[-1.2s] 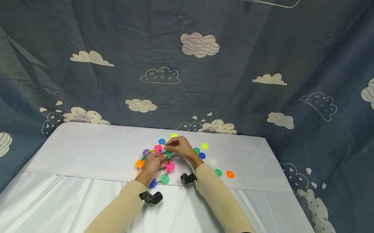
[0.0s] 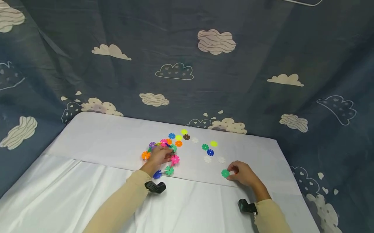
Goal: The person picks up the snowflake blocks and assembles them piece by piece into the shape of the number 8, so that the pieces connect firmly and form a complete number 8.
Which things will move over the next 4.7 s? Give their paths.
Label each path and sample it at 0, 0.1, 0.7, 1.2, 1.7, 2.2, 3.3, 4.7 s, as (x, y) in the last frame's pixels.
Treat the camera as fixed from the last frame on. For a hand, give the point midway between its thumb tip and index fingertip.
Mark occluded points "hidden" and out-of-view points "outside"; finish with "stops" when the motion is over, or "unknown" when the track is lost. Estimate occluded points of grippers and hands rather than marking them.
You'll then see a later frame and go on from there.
mint green snowflake block: (226, 173) (225, 173) (199, 147) (178, 137) (175, 138) (174, 139) (174, 139) (168, 139)
left hand: (178, 149) (177, 149) (179, 150) (179, 150) (180, 150) (180, 151) (179, 150) (171, 140)
right hand: (232, 174) (231, 172) (205, 145) (184, 134) (180, 135) (179, 137) (180, 137) (185, 142)

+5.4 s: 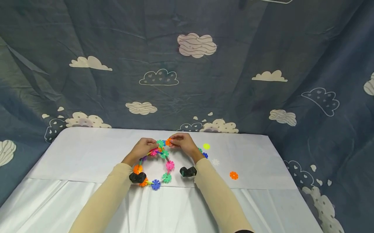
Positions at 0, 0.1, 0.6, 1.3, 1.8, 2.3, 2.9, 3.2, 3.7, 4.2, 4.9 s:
dark orange snowflake block: (169, 142) (169, 140) (165, 139) stops
orange snowflake block: (161, 150) (161, 150) (161, 150) (161, 150) (161, 150) (161, 150) (166, 148) (170, 141) (167, 132) stops
right hand: (176, 139) (174, 136) (170, 134) (167, 135) (168, 132) (169, 147) (172, 152) (175, 139) (174, 129) (173, 130) (171, 131)

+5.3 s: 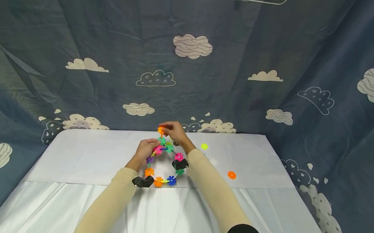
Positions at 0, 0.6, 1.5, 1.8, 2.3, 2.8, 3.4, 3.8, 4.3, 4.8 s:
ring of multicolored snowflake blocks: (165, 165) (170, 168) (173, 171) stops
mint green snowflake block: (162, 141) (161, 149) (157, 157) stops
dark orange snowflake block: (162, 135) (157, 145) (153, 153) stops
orange snowflake block: (161, 130) (153, 141) (149, 149) stops
white snowflake block: hidden hidden hidden hidden (199, 163) (190, 150) (151, 142) (150, 143) stops
dark blue snowflake block: (164, 149) (164, 154) (163, 160) (164, 160) (164, 160) (163, 160) hidden hidden hidden hidden
left hand: (166, 142) (165, 149) (153, 148) stops
right hand: (167, 127) (160, 138) (174, 145) (199, 156) (204, 162) (194, 147) (156, 137) (155, 138) (153, 140) (152, 142)

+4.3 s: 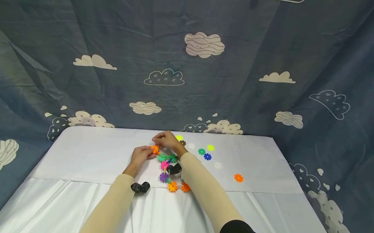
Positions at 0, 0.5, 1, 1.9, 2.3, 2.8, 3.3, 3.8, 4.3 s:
orange snowflake block: (238, 178) (238, 178) (238, 178) (238, 178) (238, 176) (216, 157) (164, 140) (157, 138) (155, 141)
right hand: (159, 139) (158, 141) (161, 139) (238, 169) (245, 176) (221, 155) (171, 138) (163, 135) (160, 138)

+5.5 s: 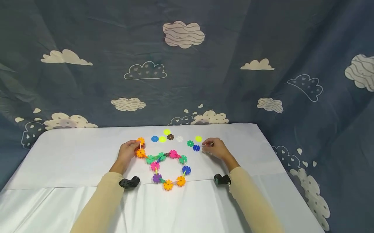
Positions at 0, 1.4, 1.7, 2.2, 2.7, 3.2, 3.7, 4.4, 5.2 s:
white snowflake block: (203, 146) (147, 137) (147, 137) (146, 137) (146, 138) (145, 138) stops
dark blue snowflake block: (196, 148) (196, 148) (196, 148) (196, 148) (196, 148) (196, 148) (196, 147) (182, 141) (146, 135)
right hand: (206, 146) (154, 136) (154, 135) (152, 136) (151, 137) (189, 140) (201, 148) (186, 139) (153, 132)

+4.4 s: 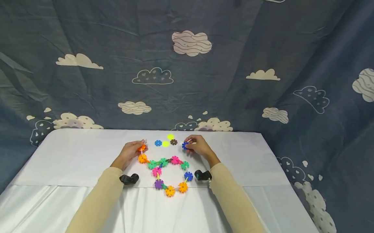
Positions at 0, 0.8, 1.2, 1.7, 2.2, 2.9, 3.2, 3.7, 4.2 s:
dark blue snowflake block: (185, 146) (150, 138) (149, 138) (147, 140) (146, 141) (149, 141) stops
green snowflake block: (193, 150) (193, 150) (193, 150) (193, 150) (193, 150) (193, 149) (192, 149) (162, 141) (155, 141)
right hand: (189, 144) (157, 136) (156, 136) (154, 137) (154, 137) (198, 149) (198, 149) (169, 141) (163, 141)

